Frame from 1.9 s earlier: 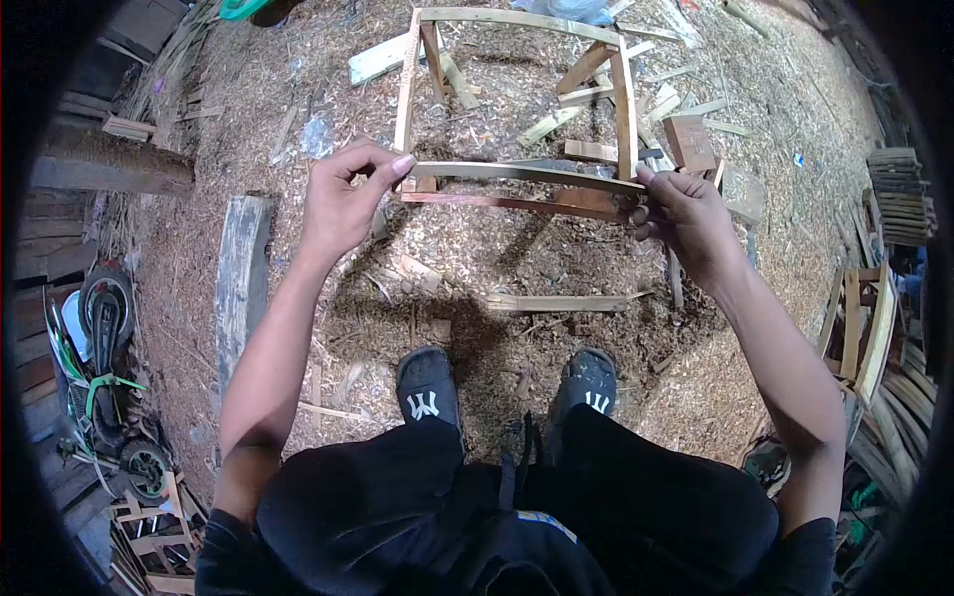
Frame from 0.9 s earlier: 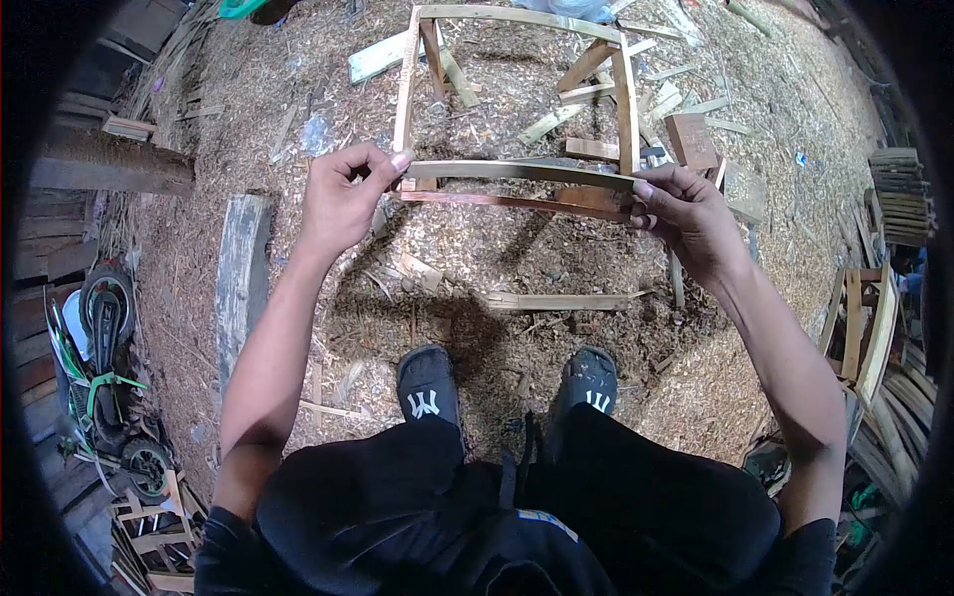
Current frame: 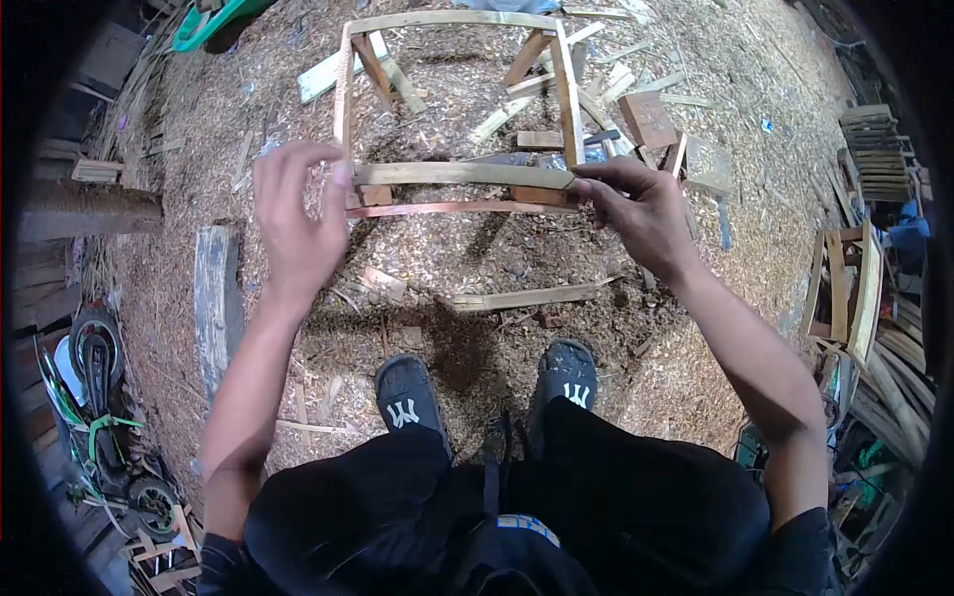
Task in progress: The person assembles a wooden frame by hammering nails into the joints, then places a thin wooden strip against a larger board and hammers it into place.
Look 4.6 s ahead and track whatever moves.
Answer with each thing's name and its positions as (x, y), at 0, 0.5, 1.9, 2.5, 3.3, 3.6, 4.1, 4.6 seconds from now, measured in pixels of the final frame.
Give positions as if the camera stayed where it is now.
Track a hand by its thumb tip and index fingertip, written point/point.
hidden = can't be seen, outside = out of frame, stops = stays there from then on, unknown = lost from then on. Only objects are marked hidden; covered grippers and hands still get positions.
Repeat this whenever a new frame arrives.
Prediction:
thin wooden strip: (462, 173) (485, 182) (286, 233) (201, 372) (210, 352) (210, 351) (214, 339) (215, 339)
wooden-handled hammer: (611, 152) (611, 152) (688, 95) (330, 175) (251, 288) (247, 286) (258, 283) (248, 285)
left hand: (334, 158)/(326, 155) (505, 200)/(532, 175) (285, 254)/(277, 214) (203, 357)/(197, 344) (216, 341)/(211, 333) (218, 341)/(211, 332) (220, 327)/(217, 319) (219, 326)/(219, 319)
right hand: (582, 185)/(574, 177) (619, 200)/(619, 176) (666, 117)/(641, 119) (339, 287)/(339, 270) (238, 322)/(238, 301) (232, 319)/(232, 302) (246, 320)/(241, 295) (232, 324)/(235, 300)

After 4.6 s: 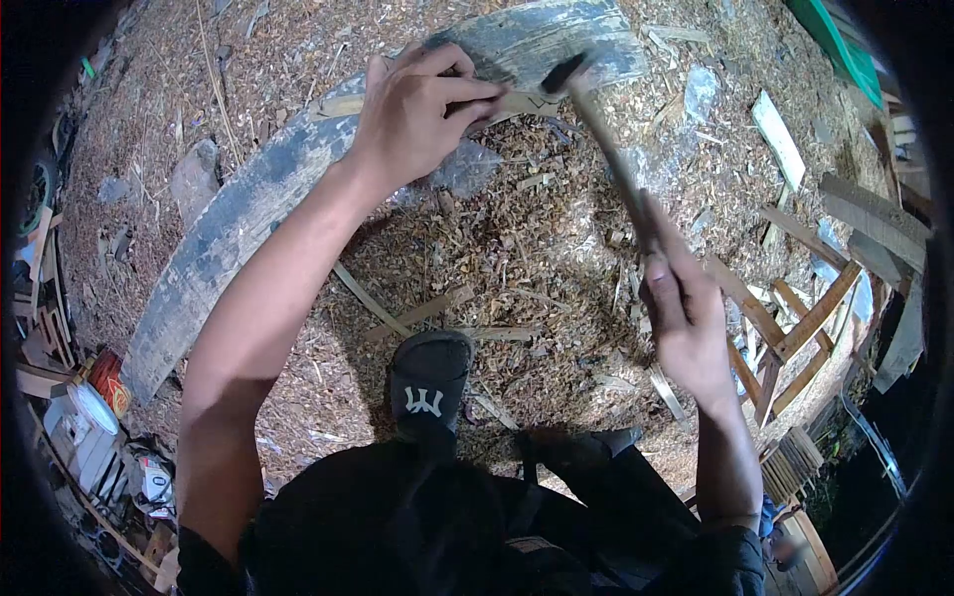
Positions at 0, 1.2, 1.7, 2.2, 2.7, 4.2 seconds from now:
thin wooden strip: (435, 103) (440, 102) (466, 100) stops
wooden-handled hammer: (617, 167) (627, 179) (642, 187) (656, 185) (658, 179) (665, 175)
left hand: (480, 105)/(489, 98) (478, 108)/(492, 94) (510, 112)/(521, 99) (506, 112)/(515, 95) stops
right hand: (657, 260)/(654, 209) (636, 271)/(647, 220) (643, 274)/(658, 225) (638, 279)/(649, 224) (655, 279)/(669, 222) (658, 279)/(664, 228)

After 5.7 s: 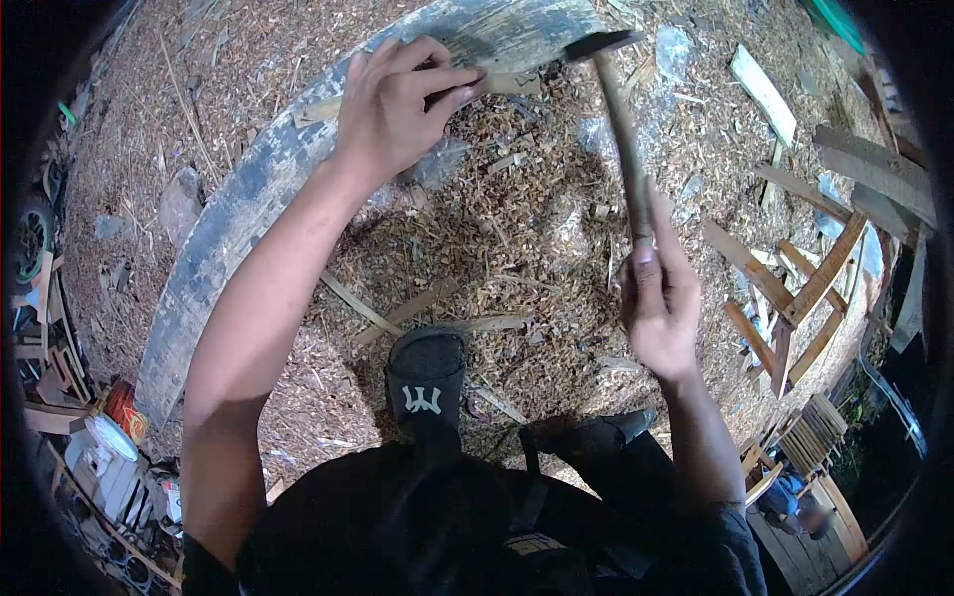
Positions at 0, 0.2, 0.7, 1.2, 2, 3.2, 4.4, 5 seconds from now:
wooden-handled hammer: (628, 146) (602, 157) (625, 126) (622, 125) (591, 157) (611, 145) (606, 151) (597, 150)
right hand: (641, 247)/(645, 192) (637, 244)/(641, 182) (654, 243)/(657, 172) (653, 248)/(648, 175) (623, 262)/(624, 198) (621, 255)/(632, 193) stops

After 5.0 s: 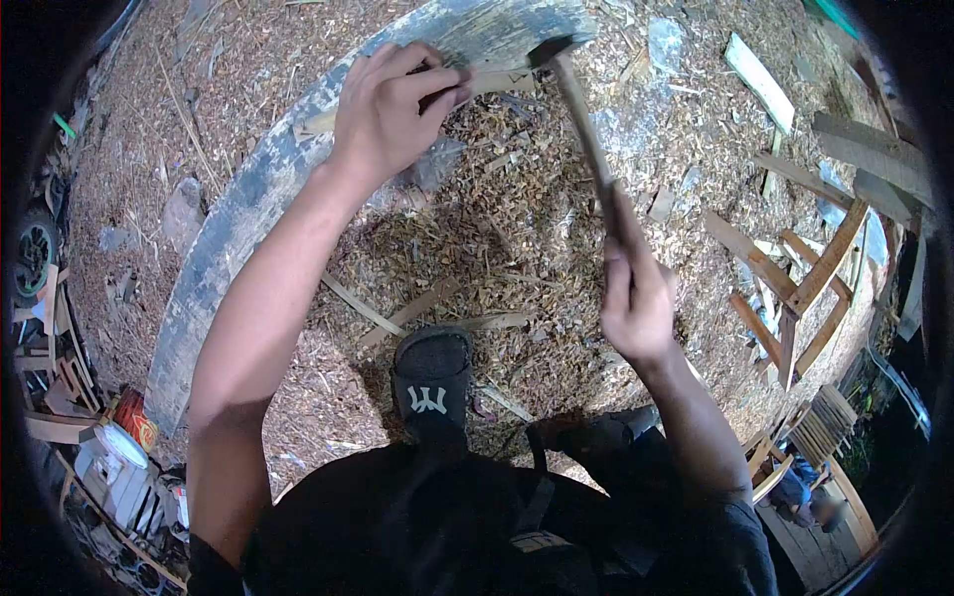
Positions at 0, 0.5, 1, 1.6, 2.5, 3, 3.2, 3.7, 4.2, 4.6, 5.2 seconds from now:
wooden-handled hammer: (590, 145) (594, 150) (643, 162) (615, 192) (608, 181) (636, 165) (648, 150) (582, 177) (547, 171) (547, 176) (503, 183)
right hand: (622, 252)/(627, 186) (616, 252)/(614, 188) (641, 227)/(658, 182) (519, 75)/(527, 83) (580, 135)/(596, 127) (626, 177)/(637, 162) (630, 175)/(637, 147) (565, 187)/(579, 156) (525, 182)/(561, 128) (530, 184)/(567, 131) (486, 175)/(527, 143)

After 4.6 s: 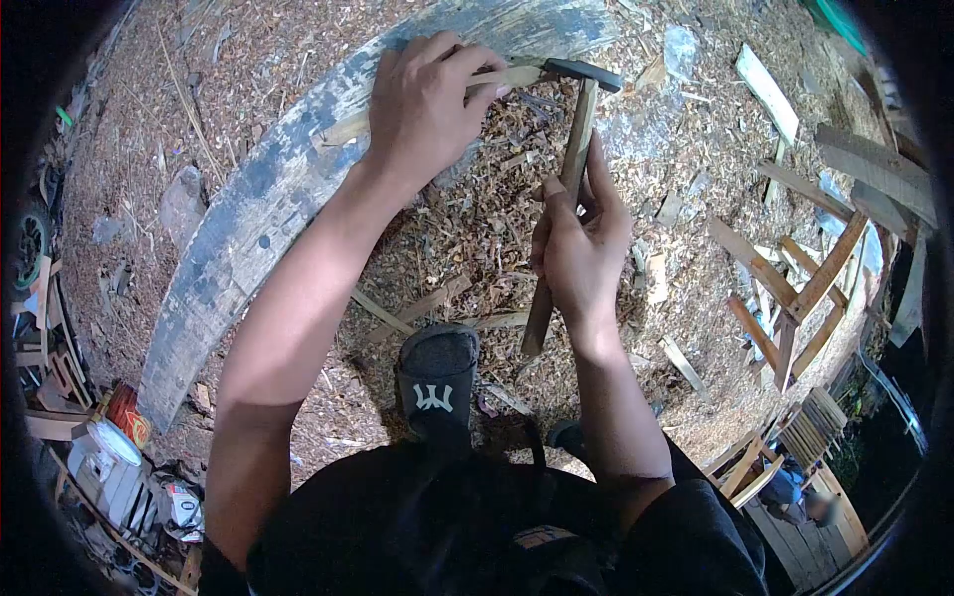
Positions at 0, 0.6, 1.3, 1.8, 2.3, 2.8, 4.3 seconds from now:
wooden-handled hammer: (571, 179) (526, 183) (564, 159) (556, 169) (532, 174) (558, 177) (620, 141)
right hand: (552, 185)/(590, 135) (509, 174)/(548, 144) (547, 157)/(588, 108) (536, 179)/(573, 129) (513, 178)/(558, 136) (539, 183)/(586, 140) (625, 172)/(601, 112)

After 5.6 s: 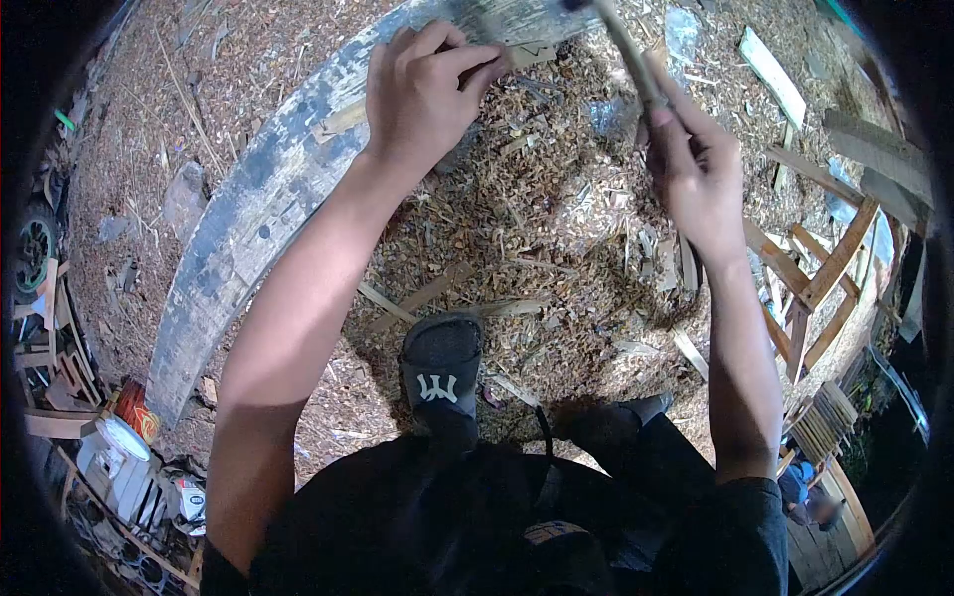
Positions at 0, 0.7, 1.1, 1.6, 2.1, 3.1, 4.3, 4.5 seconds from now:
wooden-handled hammer: (654, 98) (638, 98) (673, 81) (660, 79) (644, 64) (614, 109) (643, 88) (620, 106)
right hand: (658, 116)/(640, 68) (660, 130)/(629, 82) (681, 104)/(658, 46) (673, 111)/(637, 58) (665, 106)/(621, 59) (637, 148)/(606, 81) (668, 128)/(642, 66) (639, 136)/(607, 84)

